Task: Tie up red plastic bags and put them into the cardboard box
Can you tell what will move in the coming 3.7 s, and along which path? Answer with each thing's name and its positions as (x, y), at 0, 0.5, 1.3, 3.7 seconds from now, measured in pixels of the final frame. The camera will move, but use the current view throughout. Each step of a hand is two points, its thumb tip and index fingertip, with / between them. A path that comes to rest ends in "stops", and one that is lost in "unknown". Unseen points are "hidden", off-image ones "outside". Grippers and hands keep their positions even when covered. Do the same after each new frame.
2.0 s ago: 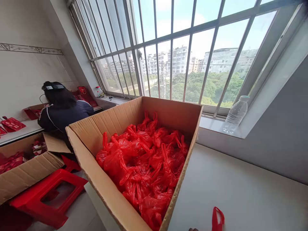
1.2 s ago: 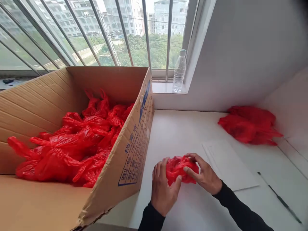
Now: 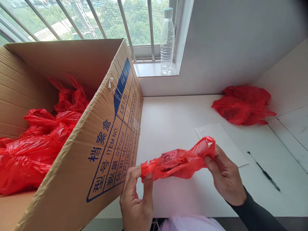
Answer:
left hand: (152, 175)/(153, 172) (150, 183)/(148, 182) unknown
right hand: (206, 158)/(200, 158) (207, 165)/(205, 161) unknown

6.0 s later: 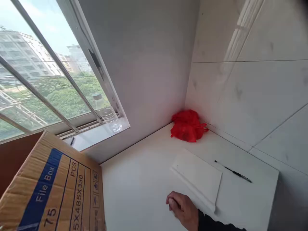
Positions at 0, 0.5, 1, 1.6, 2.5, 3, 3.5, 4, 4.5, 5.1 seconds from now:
red plastic bag: (184, 132) (184, 131) (173, 181) outside outside outside outside outside outside outside
right hand: (170, 200)/(168, 208) (185, 130)/(186, 125) (186, 172)/(175, 171) outside (184, 224)/(183, 217) outside/(195, 221) outside outside outside outside

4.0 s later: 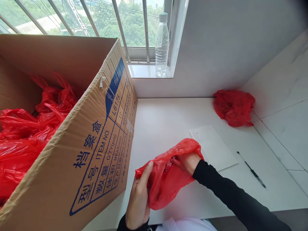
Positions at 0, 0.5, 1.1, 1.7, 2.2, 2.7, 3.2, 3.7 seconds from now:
red plastic bag: (166, 176) (168, 176) (170, 177) (177, 174) (177, 186) (170, 194) (167, 189) (170, 188)
left hand: (156, 162)/(161, 160) (153, 164)/(157, 161) (155, 166)/(156, 160) (156, 183)/(159, 177) (196, 185)/(182, 162) (176, 184)/(179, 174) (168, 182)/(168, 167) (160, 175)/(164, 165)
right hand: (175, 158)/(176, 158) (179, 167)/(172, 166) (191, 187)/(183, 194) (193, 172)/(191, 174) unknown

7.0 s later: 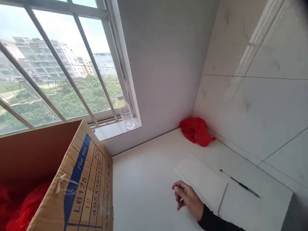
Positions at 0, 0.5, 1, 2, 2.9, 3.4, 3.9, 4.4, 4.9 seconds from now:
red plastic bag: (202, 137) (194, 158) (179, 197) outside outside outside outside outside outside

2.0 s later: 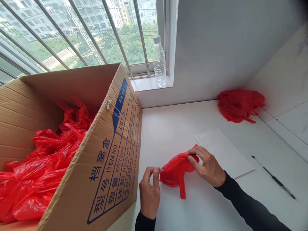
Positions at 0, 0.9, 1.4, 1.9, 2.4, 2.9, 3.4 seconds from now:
red plastic bag: (176, 171) (176, 165) (185, 164) (177, 166) (177, 174) (173, 173) (171, 174)
left hand: (159, 170)/(163, 172) (160, 167)/(161, 163) (162, 177)/(164, 170) (165, 177)/(162, 180) (167, 173)/(165, 173) (155, 174)/(155, 170) (152, 178)/(150, 170)
right hand: (189, 158)/(186, 159) (195, 152)/(193, 151) (208, 152)/(208, 158) (214, 178)/(213, 167) (191, 169)/(188, 172) (185, 169)/(179, 167) (178, 183)/(172, 180)

